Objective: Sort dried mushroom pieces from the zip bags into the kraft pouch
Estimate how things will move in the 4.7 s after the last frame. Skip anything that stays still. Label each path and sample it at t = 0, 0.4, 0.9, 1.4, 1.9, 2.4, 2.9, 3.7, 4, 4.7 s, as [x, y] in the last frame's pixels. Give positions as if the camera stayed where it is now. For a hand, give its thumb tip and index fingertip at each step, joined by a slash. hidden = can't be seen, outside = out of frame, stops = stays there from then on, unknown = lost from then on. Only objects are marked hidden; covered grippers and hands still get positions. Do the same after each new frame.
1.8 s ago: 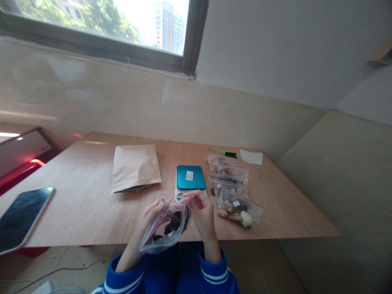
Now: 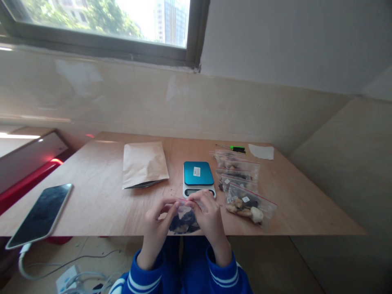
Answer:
clear zip bag of dark mushroom slices: [183, 218] [179, 213] [178, 216] [174, 217] [173, 217] [171, 215] [167, 216] [242, 213] [241, 205] [246, 196]
left hand: [178, 204]/[180, 203] [176, 204]/[178, 202] [168, 206]/[169, 206] [161, 202]/[161, 202] [172, 208]/[172, 207] [162, 205]/[162, 205] [143, 202]/[148, 206] [76, 205]/[37, 210] unknown
right hand: [186, 199]/[187, 204] [183, 200]/[182, 201] [179, 202]/[179, 205] [177, 208]/[177, 203] [182, 200]/[180, 210] [182, 202]/[178, 210] [191, 204]/[189, 207] [257, 196]/[256, 203] [260, 194]/[260, 195] [253, 189]/[261, 179]

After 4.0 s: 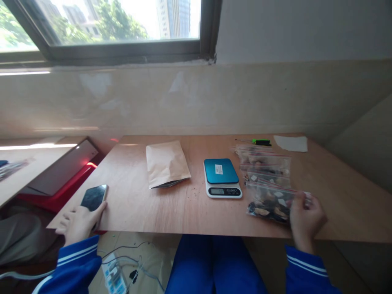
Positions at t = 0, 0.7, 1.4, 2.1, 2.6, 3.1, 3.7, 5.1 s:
clear zip bag of dark mushroom slices: [272, 204] [278, 195] [278, 193] [247, 197] [215, 202] [204, 212] [202, 215] [217, 214]
right hand: [297, 192]/[295, 194] [287, 187]/[297, 176] [280, 193]/[276, 182] unknown

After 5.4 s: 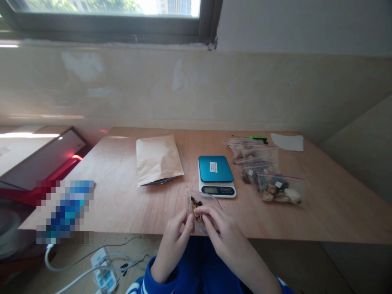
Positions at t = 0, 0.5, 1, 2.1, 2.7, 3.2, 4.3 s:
kraft paper pouch with red label: [159, 161] [159, 161] [159, 159] [161, 173] [158, 175] [154, 179] [156, 173]
bunch of tan and black dried mushroom slices: hidden hidden hidden [209, 162] [162, 157] hidden hidden
left hand: [193, 215]/[192, 229] [175, 205]/[178, 207] [150, 180]/[153, 170] [146, 157]/[143, 159] [146, 155]/[148, 158] [146, 151]/[147, 156] [146, 152]/[146, 159]
right hand: [207, 216]/[197, 214] [193, 207]/[190, 198] [197, 203]/[191, 202] [206, 164]/[194, 161] [168, 155]/[154, 161] [148, 140]/[154, 147] [150, 210]/[150, 209]

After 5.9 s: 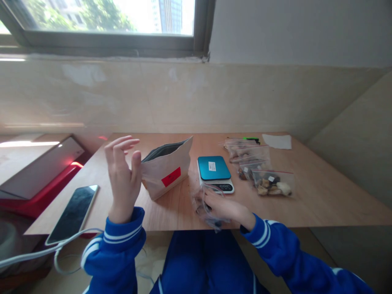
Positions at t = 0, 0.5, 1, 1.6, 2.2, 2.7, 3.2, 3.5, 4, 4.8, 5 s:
small bunch of brown dried mushroom pieces: hidden hidden [210, 191] [167, 150] hidden hidden hidden hidden hidden hidden hidden
small bunch of dark dried mushroom pieces: hidden hidden hidden hidden hidden hidden [210, 193] [215, 173] [169, 147] hidden hidden
left hand: [138, 152]/[140, 141] [156, 165]/[155, 151] [159, 167]/[162, 159] [162, 167]/[166, 160] stops
right hand: [204, 210]/[194, 199] [203, 202]/[197, 202] [211, 195]/[205, 196] [168, 149]/[156, 137] unknown

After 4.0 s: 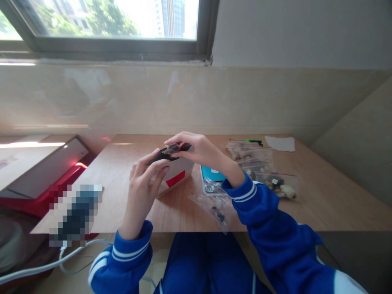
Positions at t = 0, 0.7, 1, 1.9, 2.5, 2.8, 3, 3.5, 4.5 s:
clear zip bag of dark mushroom slices: [213, 208] [216, 209] [213, 210] [231, 208] [231, 208] [231, 205] [233, 209] [186, 205] [130, 201]
kraft paper pouch with red label: [172, 173] [172, 171] [173, 171] [173, 171] [173, 171] [168, 166] stops
small dark dried mushroom bits: [218, 215] [218, 215] [216, 219] [231, 169] hidden hidden hidden hidden hidden
left hand: [165, 171]/[169, 162] [165, 170]/[169, 163] [165, 171]/[169, 164] [165, 171]/[170, 164] [165, 172]/[169, 159] [163, 163]/[140, 141] [162, 168]/[144, 152] [166, 205]/[174, 203] [135, 188]/[124, 184]
right hand: [173, 153]/[165, 147] [227, 192]/[224, 195] [217, 208]/[215, 206] [221, 173]/[222, 174] [204, 150]/[200, 148] [236, 192]/[236, 193] [232, 197]/[235, 200] [201, 200]/[201, 201] [279, 180]/[277, 181]

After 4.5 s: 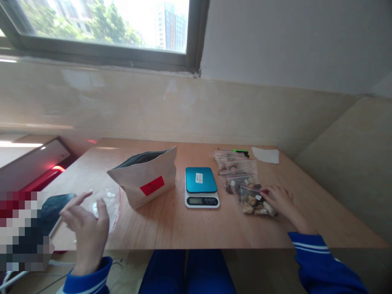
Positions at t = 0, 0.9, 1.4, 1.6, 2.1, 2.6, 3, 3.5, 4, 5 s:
clear zip bag of mixed mushrooms with a white round piece: [258, 202] [174, 233] [176, 237] [177, 238] [194, 225] [169, 227] [160, 229] [164, 227] [167, 228] [159, 229]
left hand: [107, 199]/[95, 194] [178, 229]/[180, 236] [171, 232]/[172, 230] [176, 235]/[177, 237] [173, 247]/[171, 268] [161, 215]/[165, 214] [147, 226]/[154, 214] [152, 221]/[159, 215] [155, 223]/[157, 217] [141, 223]/[152, 216]
right hand: [261, 192]/[260, 193] [177, 230]/[173, 237] [169, 237]/[176, 241] [178, 230]/[183, 236] [212, 202]/[215, 206] [190, 208]/[190, 199] [162, 239]/[156, 219] [163, 221]/[161, 214] [160, 219]/[160, 210] [164, 224]/[172, 215]

